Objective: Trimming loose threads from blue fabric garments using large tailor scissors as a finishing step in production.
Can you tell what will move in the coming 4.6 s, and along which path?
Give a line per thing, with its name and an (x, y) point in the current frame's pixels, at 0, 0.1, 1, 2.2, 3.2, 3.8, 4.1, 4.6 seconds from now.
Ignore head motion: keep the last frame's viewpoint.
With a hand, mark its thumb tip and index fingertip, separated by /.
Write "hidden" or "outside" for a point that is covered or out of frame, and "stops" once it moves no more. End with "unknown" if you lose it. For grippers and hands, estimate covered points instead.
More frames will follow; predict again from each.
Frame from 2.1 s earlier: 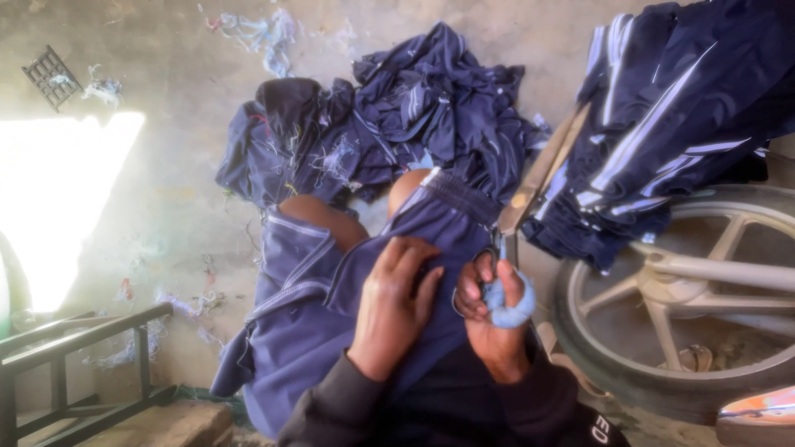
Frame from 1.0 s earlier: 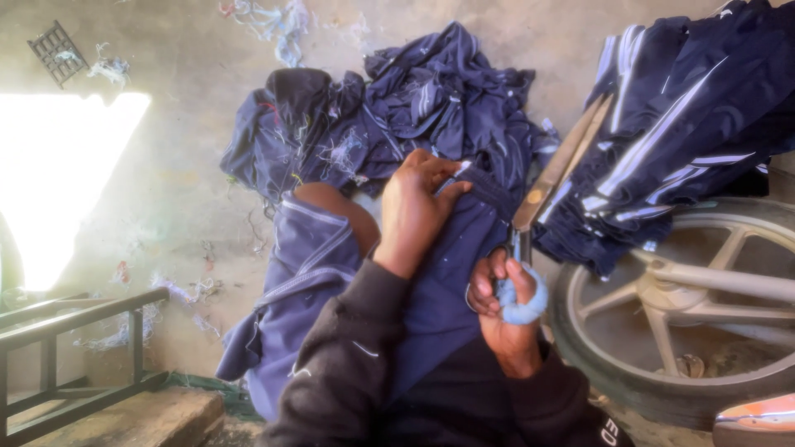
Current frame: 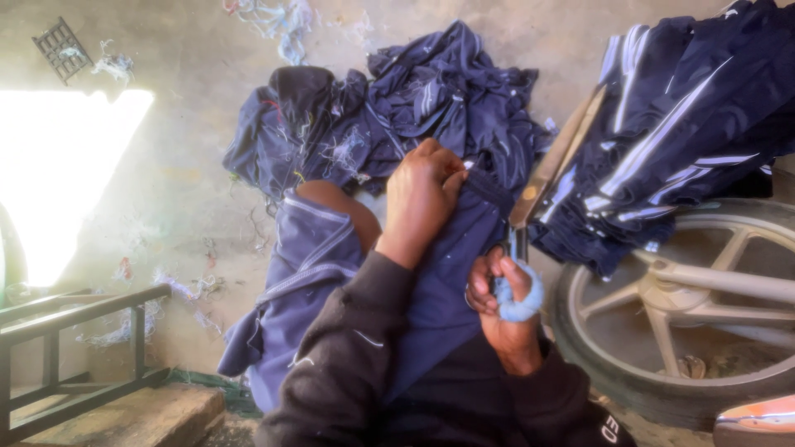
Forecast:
large tailor scissors with blue-wrapped handle: (529, 195) (525, 196) (519, 263) (546, 203) (571, 143) (622, 146) (468, 159) (690, 189)
navy shorts with white side stripes: (366, 279) (364, 278) (370, 296) (366, 306) (390, 310) (385, 316) (363, 316) (385, 329)
left hand: (468, 177)/(457, 174) (464, 174)/(453, 174) (463, 176)/(453, 148) (438, 296)/(419, 277) (410, 264)/(403, 261) (354, 326)/(366, 309) (299, 334)/(238, 288) (303, 363)/(288, 357)
right hand: (509, 258)/(498, 272) (505, 259)/(494, 273) (541, 339)/(525, 351) (483, 263)/(500, 254) (506, 212)/(531, 204) (554, 213)/(566, 200) (458, 240)/(489, 226) (635, 216)/(647, 216)

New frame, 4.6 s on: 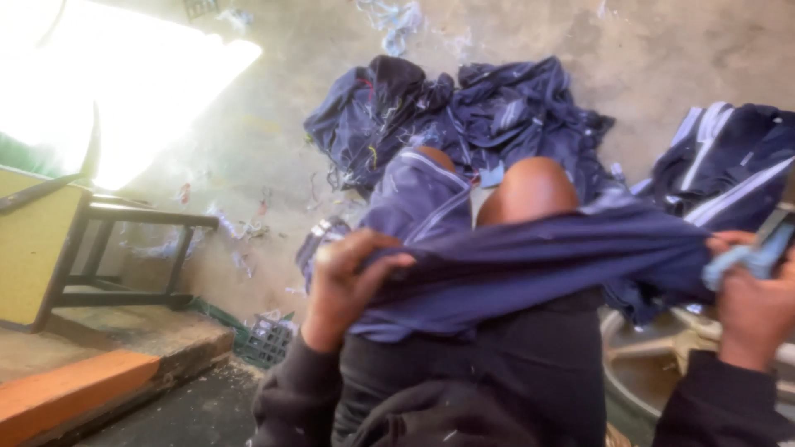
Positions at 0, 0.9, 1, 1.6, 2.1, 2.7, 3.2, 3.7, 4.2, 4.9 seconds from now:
large tailor scissors with blue-wrapped handle: (780, 223) (537, 185) (535, 184) (532, 187) (532, 187) (531, 190) (530, 193) (510, 275) (481, 334) (443, 293)
navy shorts with white side stripes: (478, 261) (458, 256) (458, 256) (460, 254) (461, 253) (461, 253) (459, 256) (455, 257) (469, 257) (462, 255)
left hand: (410, 260)/(398, 252) (466, 238)/(444, 171) (471, 218)/(455, 166) (480, 213)/(473, 209) (452, 169)/(453, 168) (432, 266)/(412, 208) (438, 238)/(433, 232) (407, 221)/(396, 221) (408, 212)/(403, 212) (403, 252)/(398, 253)
right hand: (715, 240)/(729, 241) (562, 269)/(527, 264) (552, 265)/(525, 263) (539, 264)/(523, 265) (539, 262)/(523, 266) (537, 266)/(523, 267) (531, 267)/(523, 270) (565, 360)/(529, 355) (584, 393)/(525, 406) (529, 344)/(498, 364)

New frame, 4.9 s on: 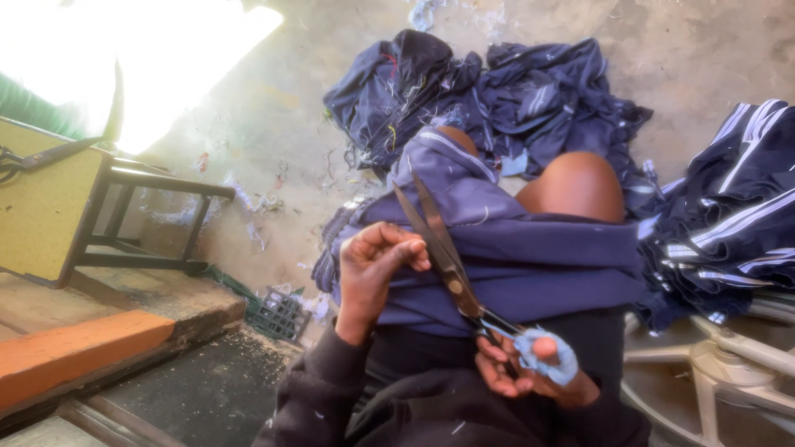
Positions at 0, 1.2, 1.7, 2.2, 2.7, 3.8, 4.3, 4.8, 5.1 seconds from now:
large tailor scissors with blue-wrapped handle: (458, 288) (692, 201) (575, 208) (536, 223) (523, 301) (614, 147) (696, 122) outside (701, 152)
navy shorts with white side stripes: (482, 252) (475, 249) (474, 259) (492, 258) (478, 262) (468, 258) (569, 320) (512, 241) (490, 240)
left hand: (420, 244)/(415, 245) (394, 291)/(382, 275) (406, 291)/(372, 235) (473, 270)/(454, 253) (419, 237)/(420, 243) (385, 312)/(390, 263) (388, 305)/(399, 299) (375, 191)/(388, 189) (400, 224)/(408, 229)
right hand: (545, 348)/(510, 364) (606, 271)/(639, 267) (604, 336)/(544, 300) (535, 313)/(523, 305) (613, 412)/(551, 388) (542, 265)/(565, 236) (774, 296)/(788, 247) (697, 195)/(711, 183) (652, 301)/(604, 212)

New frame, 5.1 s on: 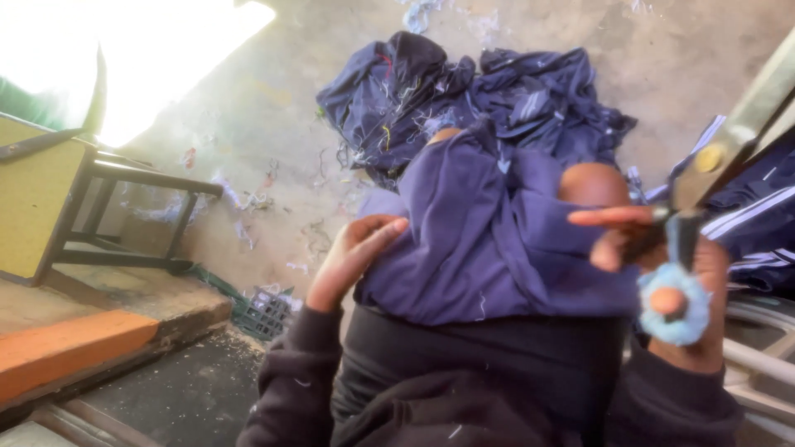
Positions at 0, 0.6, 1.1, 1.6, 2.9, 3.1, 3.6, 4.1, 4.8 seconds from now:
large tailor scissors with blue-wrapped handle: (708, 160) (526, 187) (527, 192) (525, 193) (517, 180) (540, 146) outside outside (684, 230)
navy shorts with white side stripes: (491, 242) (460, 226) (477, 229) (477, 229) (475, 224) (480, 245) (562, 116) (619, 163) (510, 234)
left hand: (404, 224)/(410, 230) (301, 232)/(321, 248) (459, 222)/(452, 182) (357, 133)/(363, 135) (411, 167)/(400, 154) (461, 222)/(463, 197) (364, 154)/(359, 113) (279, 163)/(309, 142) (512, 322)/(512, 289)
right hand: (662, 303)/(609, 216) (539, 247)/(504, 256) (529, 249)/(505, 259) (520, 251)/(504, 262) (490, 245)/(487, 248) (500, 220)/(500, 206) outside outside (641, 325)/(614, 297)

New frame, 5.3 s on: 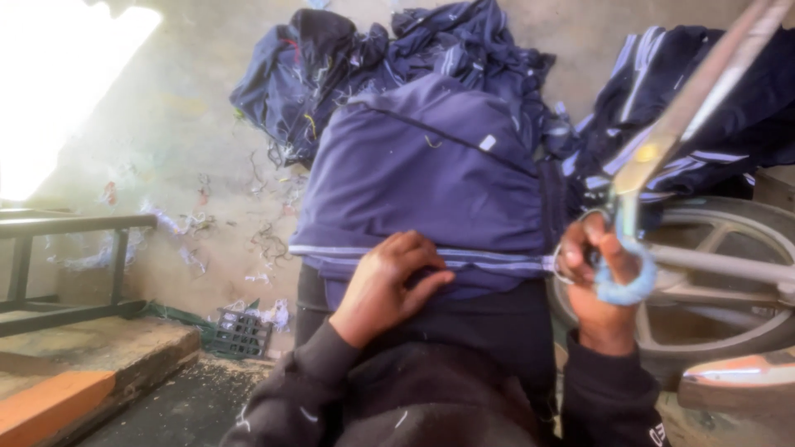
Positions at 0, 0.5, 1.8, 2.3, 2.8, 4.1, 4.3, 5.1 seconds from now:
large tailor scissors with blue-wrapped handle: (645, 155) (698, 175) (645, 149) (619, 162) (591, 198) (548, 129) (554, 129) (556, 134)
navy shorts with white side stripes: (429, 186) (438, 191) (418, 203) (428, 184) (424, 186) stops
left hand: (453, 276)/(443, 268) (452, 192)/(450, 194) (290, 286)/(298, 291) (472, 279)/(451, 236) (440, 263)/(433, 265) (463, 237)/(463, 231) (447, 223)/(448, 224) (467, 236)/(464, 236)
right hand: (606, 243)/(595, 242) (636, 260)/(626, 260) (570, 224)/(587, 222) (555, 239)/(571, 240) (539, 287)/(555, 281) (541, 194)/(513, 206) (548, 190)/(519, 204) (549, 193)/(520, 206)

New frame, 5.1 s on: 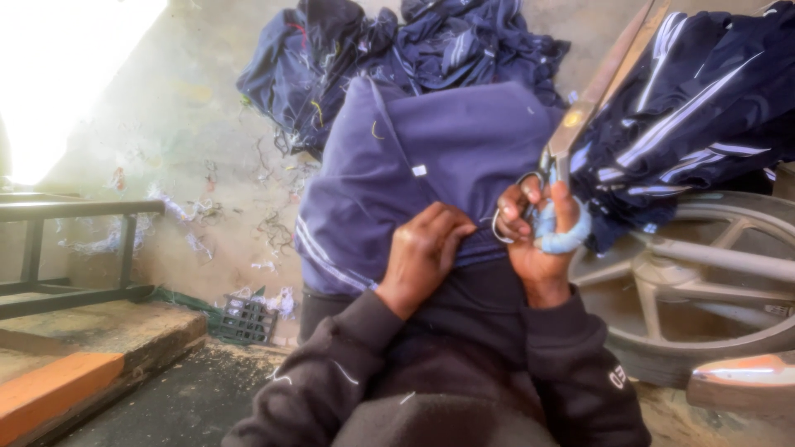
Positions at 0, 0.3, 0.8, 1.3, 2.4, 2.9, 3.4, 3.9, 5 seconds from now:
large tailor scissors with blue-wrapped handle: (571, 122) (570, 120) (566, 121) (540, 334) (497, 296) (545, 146) (575, 90) (626, 142) (478, 145)
navy shorts with white side stripes: (429, 174) (430, 172) (426, 173) (421, 173) (425, 174) (423, 178) (431, 179) (462, 206) (445, 231)
left hand: (476, 227)/(472, 226) (454, 221)/(454, 217) (473, 228)/(470, 226) (444, 223)/(445, 226) (443, 231)/(445, 236) (469, 273)/(474, 261) (367, 291)/(324, 229) (342, 276)/(338, 273) (388, 128)/(381, 124)
right hand: (562, 184)/(531, 197) (559, 184)/(531, 197) (555, 190)/(530, 204) (635, 417)/(581, 394) (530, 366)/(521, 374) (574, 267)/(535, 256) (517, 165)/(543, 152) (594, 223)/(613, 210) (490, 230)/(477, 218)

